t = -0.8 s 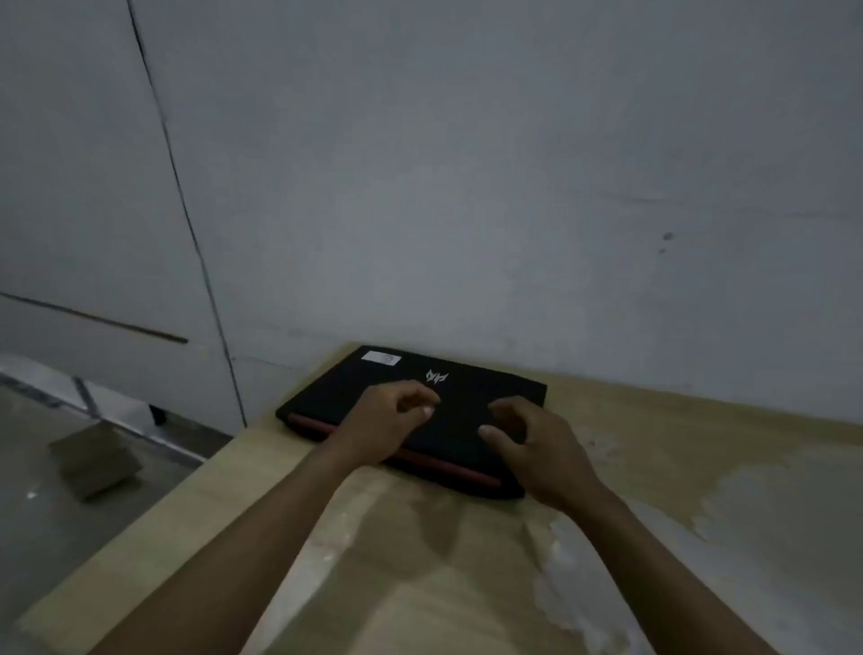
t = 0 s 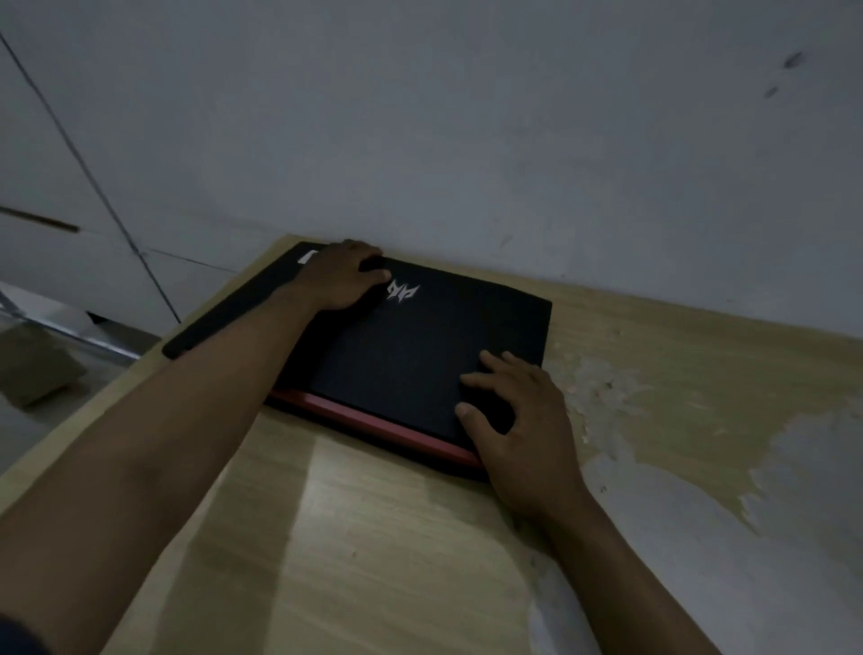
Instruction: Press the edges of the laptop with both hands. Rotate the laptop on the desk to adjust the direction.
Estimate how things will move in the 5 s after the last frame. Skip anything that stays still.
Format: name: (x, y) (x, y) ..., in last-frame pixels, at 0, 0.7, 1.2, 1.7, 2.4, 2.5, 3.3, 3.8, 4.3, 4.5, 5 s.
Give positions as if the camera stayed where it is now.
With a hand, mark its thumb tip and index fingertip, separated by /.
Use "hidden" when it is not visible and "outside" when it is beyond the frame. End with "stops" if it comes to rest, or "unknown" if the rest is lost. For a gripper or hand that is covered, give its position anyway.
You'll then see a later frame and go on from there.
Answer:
black laptop with red trim: (375, 338) (370, 356) (349, 416) (324, 515) (324, 563) (324, 556) (390, 565) (400, 616) (401, 593) (403, 577) (387, 566)
left hand: (389, 272)/(377, 253) (376, 280)/(354, 270) (327, 329)/(289, 312) (268, 427)/(207, 398) (253, 455)/(199, 437) (251, 453)/(198, 436) (285, 534)/(198, 607) (317, 541)/(250, 485) (444, 472)/(424, 389) (467, 417)/(446, 353) (448, 388)/(409, 340)
right hand: (461, 402)/(460, 372) (486, 410)/(477, 384) (532, 425)/(521, 404) (546, 473)/(551, 432) (472, 545)/(568, 461) (469, 528)/(562, 450) (499, 441)/(539, 383) outside/(556, 515) outside/(580, 580) outside/(591, 583) outside/(558, 535)

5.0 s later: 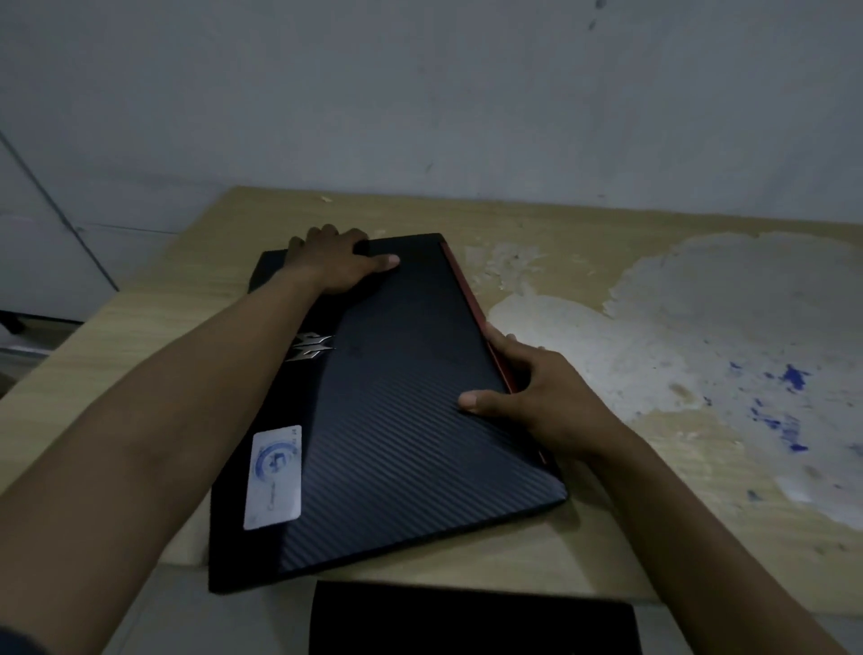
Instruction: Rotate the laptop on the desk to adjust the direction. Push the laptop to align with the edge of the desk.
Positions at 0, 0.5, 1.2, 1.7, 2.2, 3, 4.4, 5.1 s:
black laptop with red trim: (372, 370) (353, 382) (371, 391) (469, 384) (478, 385) (476, 387) (488, 424) (486, 425)
left hand: (397, 259)/(362, 242) (351, 264)/(295, 255) (349, 272)/(280, 287) (363, 302)/(293, 326) (372, 318)/(336, 289) (469, 305)/(442, 282) (467, 326)/(433, 309) (460, 328)/(434, 303)
right hand: (457, 401)/(482, 317) (475, 392)/(493, 344) (550, 363)/(544, 361) (617, 312)/(604, 309) (636, 310)/(624, 308) (616, 321)/(627, 306) (613, 331)/(626, 323) (614, 331)/(624, 320)

